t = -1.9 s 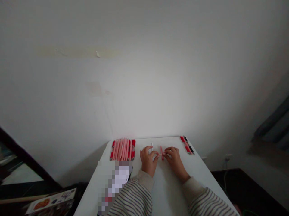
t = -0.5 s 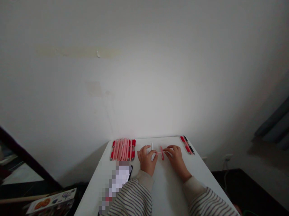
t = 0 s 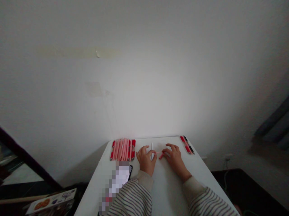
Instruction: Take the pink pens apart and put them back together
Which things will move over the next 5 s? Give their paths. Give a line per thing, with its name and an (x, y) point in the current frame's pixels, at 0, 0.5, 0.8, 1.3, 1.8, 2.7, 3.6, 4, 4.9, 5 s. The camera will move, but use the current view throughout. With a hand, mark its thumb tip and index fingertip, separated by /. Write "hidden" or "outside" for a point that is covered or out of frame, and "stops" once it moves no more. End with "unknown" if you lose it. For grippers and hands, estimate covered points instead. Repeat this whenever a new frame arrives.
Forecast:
pink pen upper barrel: (163, 155) (163, 155) (164, 155) (165, 151) (164, 152) (163, 154) (165, 148) (166, 147) (165, 149) (164, 150)

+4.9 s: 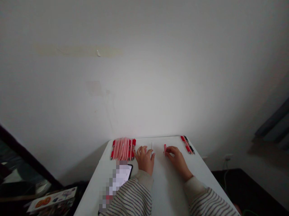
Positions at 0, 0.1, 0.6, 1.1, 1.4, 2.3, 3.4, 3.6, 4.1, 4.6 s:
white pen refill: (152, 146) (152, 146) (152, 146) (152, 146) (152, 146) (151, 147) (150, 148) (151, 148) (153, 149) (158, 152)

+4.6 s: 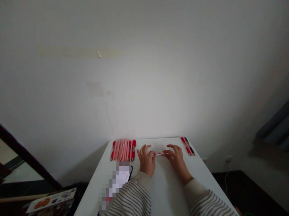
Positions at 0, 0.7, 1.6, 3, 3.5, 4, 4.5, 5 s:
left hand: (154, 155)/(156, 155) (151, 154)/(150, 152) (149, 154)/(149, 153) (151, 152)/(153, 154) (152, 153)/(154, 154) (152, 153)/(154, 154) (153, 153)/(153, 151) (147, 154)/(145, 150)

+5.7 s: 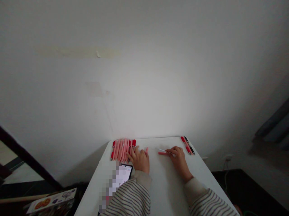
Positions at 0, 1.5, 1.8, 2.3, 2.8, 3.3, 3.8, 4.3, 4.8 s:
pink pen lower barrel: (146, 151) (152, 151) (154, 152) (156, 153) (156, 153) (156, 153) (156, 154) (156, 153) (153, 152)
left hand: (146, 152)/(144, 153) (150, 152)/(151, 150) (151, 152)/(152, 151) (154, 153)/(155, 152) (154, 153)/(155, 152) (154, 153)/(155, 153) (154, 154)/(154, 153) (154, 152)/(154, 153) (152, 151)/(152, 151)

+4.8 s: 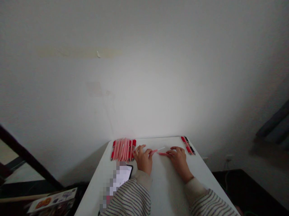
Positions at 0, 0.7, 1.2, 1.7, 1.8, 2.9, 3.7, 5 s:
pink pen upper barrel: (164, 154) (169, 149) (168, 150) (165, 151) stops
right hand: (168, 153)/(167, 153) (174, 149)/(172, 148) (173, 149)/(171, 148) (171, 150)/(168, 149) (170, 151)/(167, 150) (168, 151)/(166, 150) stops

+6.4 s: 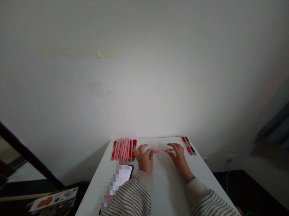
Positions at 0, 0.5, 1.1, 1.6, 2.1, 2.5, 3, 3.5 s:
right hand: (168, 150)/(168, 144) (168, 151)/(168, 150) (168, 151)/(168, 147) (169, 151)/(168, 150) (168, 151)/(167, 148) (169, 151)/(168, 150) (168, 151)/(167, 148) (168, 152)/(168, 151)

